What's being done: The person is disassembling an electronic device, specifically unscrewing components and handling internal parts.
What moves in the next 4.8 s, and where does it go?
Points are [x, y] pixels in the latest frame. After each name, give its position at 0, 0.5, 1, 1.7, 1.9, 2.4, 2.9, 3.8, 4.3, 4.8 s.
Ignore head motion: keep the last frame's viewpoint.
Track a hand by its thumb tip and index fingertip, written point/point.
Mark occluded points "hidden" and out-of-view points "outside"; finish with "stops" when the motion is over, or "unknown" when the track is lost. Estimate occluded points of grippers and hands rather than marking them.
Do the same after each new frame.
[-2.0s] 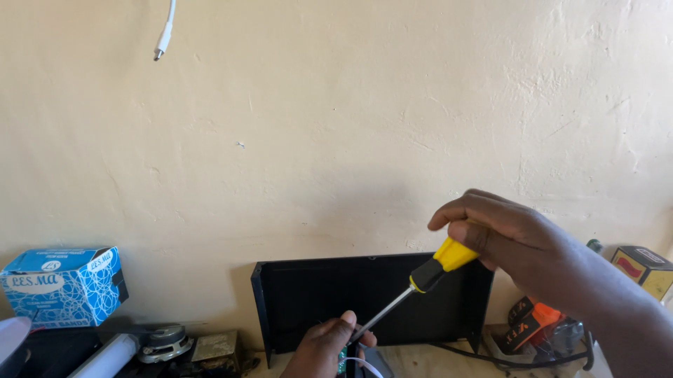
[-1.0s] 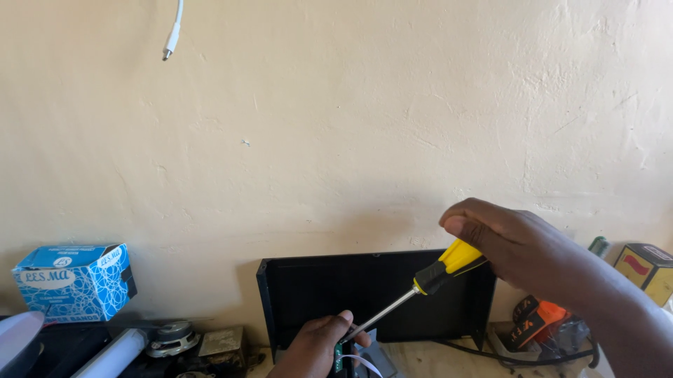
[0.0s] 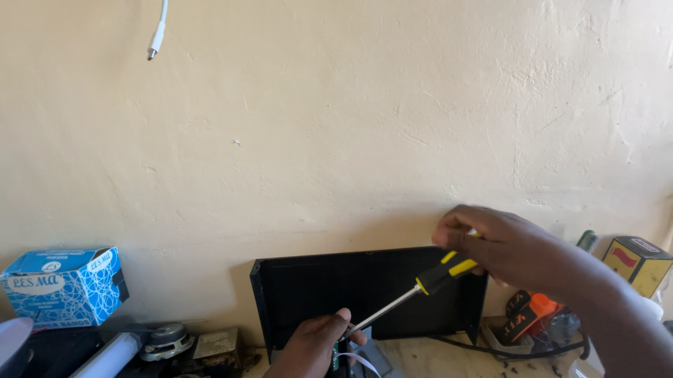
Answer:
yellow and black screwdriver: [431, 279] [415, 269] [416, 269] [421, 273] [415, 267] [420, 265] [424, 267] [428, 253] [442, 246] [412, 281]
left hand: [346, 302]/[365, 343] [347, 305]/[364, 342] [348, 310]/[365, 343] [348, 306]/[365, 344] [347, 303]/[366, 342] [343, 298]/[368, 339] [342, 306]/[369, 334] [336, 312]/[362, 320] [352, 314]/[360, 324] [355, 324]/[368, 333]
right hand: [436, 235]/[461, 252] [446, 297]/[425, 169] [431, 284]/[412, 177] [429, 237]/[433, 231] [456, 244]/[443, 241] [440, 259]/[431, 228] [426, 230]/[438, 225] [441, 228]/[447, 223] [458, 218]/[468, 212] [423, 250]/[430, 244]

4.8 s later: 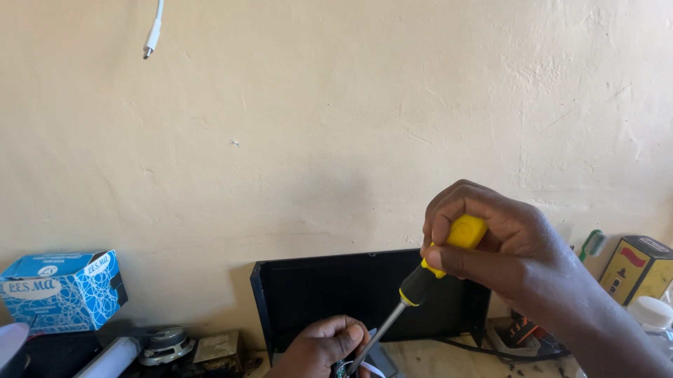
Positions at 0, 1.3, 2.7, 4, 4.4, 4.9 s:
yellow and black screwdriver: [416, 286] [413, 293] [427, 299] [422, 291] [425, 292] [417, 285]
right hand: [428, 254]/[435, 248] [428, 233]/[406, 227] [449, 247]/[433, 250] [443, 235]/[420, 236] [431, 243]/[428, 246] [447, 248]/[441, 252]

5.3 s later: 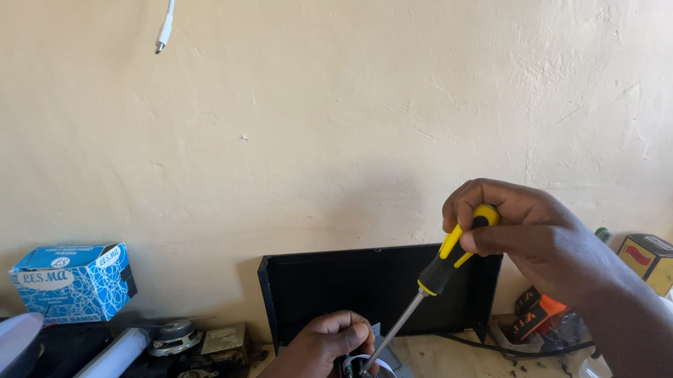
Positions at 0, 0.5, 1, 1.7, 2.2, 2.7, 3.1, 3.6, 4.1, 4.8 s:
yellow and black screwdriver: [434, 276] [435, 273] [452, 262] [457, 265] [463, 247] [460, 249] [459, 248] [473, 255] [481, 277] [428, 312]
opened electronic device with black panel and circuit board: [354, 366] [355, 366] [355, 366] [355, 365] [358, 365] [356, 368] [356, 369] [350, 362] [344, 358] [339, 360]
small silver screw: [362, 373] [356, 370] [372, 358] [382, 365] [378, 331] [378, 333] [377, 332] [398, 342] hidden hidden
left hand: [366, 324]/[373, 340] [364, 325]/[374, 340] [367, 325]/[375, 342] [367, 326]/[376, 343] [371, 329]/[382, 337] [376, 342]/[384, 340] [379, 343]/[384, 344] [356, 324]/[373, 329] [348, 300]/[360, 308] [338, 284]/[347, 313]
right hand: [470, 243]/[464, 234] [474, 238]/[467, 230] [495, 230]/[485, 219] [499, 231]/[488, 222] [514, 222]/[498, 208] [511, 225]/[494, 209] [512, 223]/[496, 208] [513, 220]/[501, 211] [499, 227]/[485, 223] [461, 260]/[450, 254]

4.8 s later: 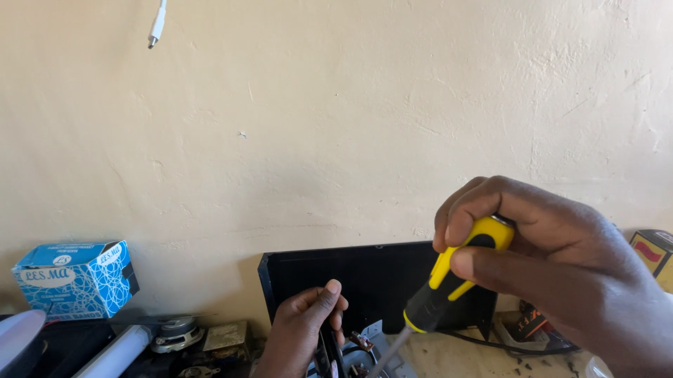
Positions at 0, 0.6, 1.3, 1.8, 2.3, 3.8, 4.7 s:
yellow and black screwdriver: [426, 309] [414, 296] [412, 298] [414, 301] [413, 297] [416, 290] [416, 303]
left hand: [337, 281]/[346, 309] [341, 285]/[350, 316] [341, 286]/[349, 317] [343, 288]/[351, 320] stops
right hand: [460, 256]/[448, 250] [445, 243]/[432, 241] [449, 253]/[440, 251] [421, 278]/[413, 249] [427, 263]/[419, 261] [429, 249]/[424, 250] [459, 257]/[441, 271]

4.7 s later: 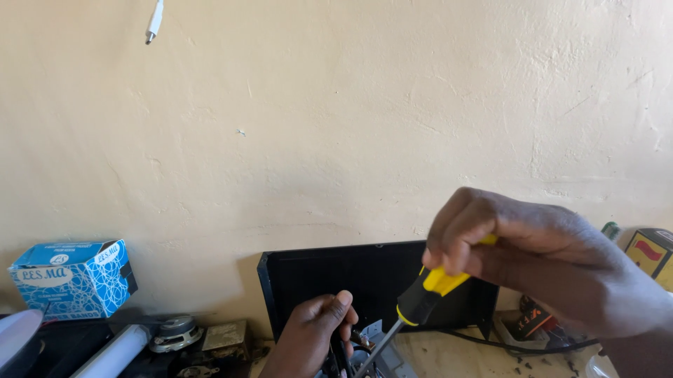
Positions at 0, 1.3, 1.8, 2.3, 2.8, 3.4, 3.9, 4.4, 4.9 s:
yellow and black screwdriver: [417, 303] [429, 296] [429, 296] [427, 295] [426, 291] [431, 288] [436, 297] [430, 290] [450, 258]
left hand: [346, 290]/[355, 324] [316, 270]/[359, 325] [321, 272]/[361, 325] [321, 271]/[360, 326] [322, 270]/[360, 325] [325, 271]/[361, 326] [324, 272]/[360, 327] [325, 273]/[361, 327] [353, 301]/[368, 322]
right hand: [461, 257]/[444, 271] [453, 225]/[424, 233] [457, 230]/[428, 242] [459, 227]/[431, 242] [460, 245]/[433, 246] [456, 274]/[429, 243] [456, 251]/[435, 230] [437, 257]/[435, 251] [466, 230]/[463, 223]

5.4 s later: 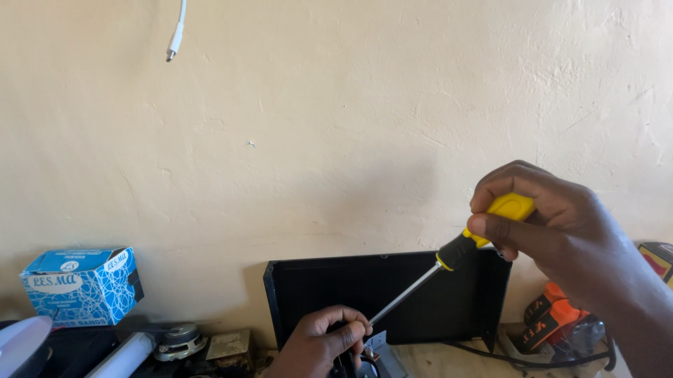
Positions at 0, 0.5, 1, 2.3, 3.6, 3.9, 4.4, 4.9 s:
yellow and black screwdriver: [455, 252] [441, 343] [439, 342] [439, 335] [443, 323] [456, 325] [453, 321] [448, 319]
left hand: [361, 323]/[370, 332] [346, 315]/[360, 323] [345, 314]/[359, 322] [342, 311]/[355, 322] [337, 309]/[348, 320] [337, 309]/[350, 320] [336, 311]/[349, 320] [331, 310]/[345, 318]
right hand: [472, 224]/[472, 221] [447, 306]/[451, 307] [445, 304]/[450, 305] [502, 306]/[486, 322] [480, 260]/[459, 286] [462, 259]/[447, 276] [459, 258]/[435, 267] [463, 246]/[443, 273]

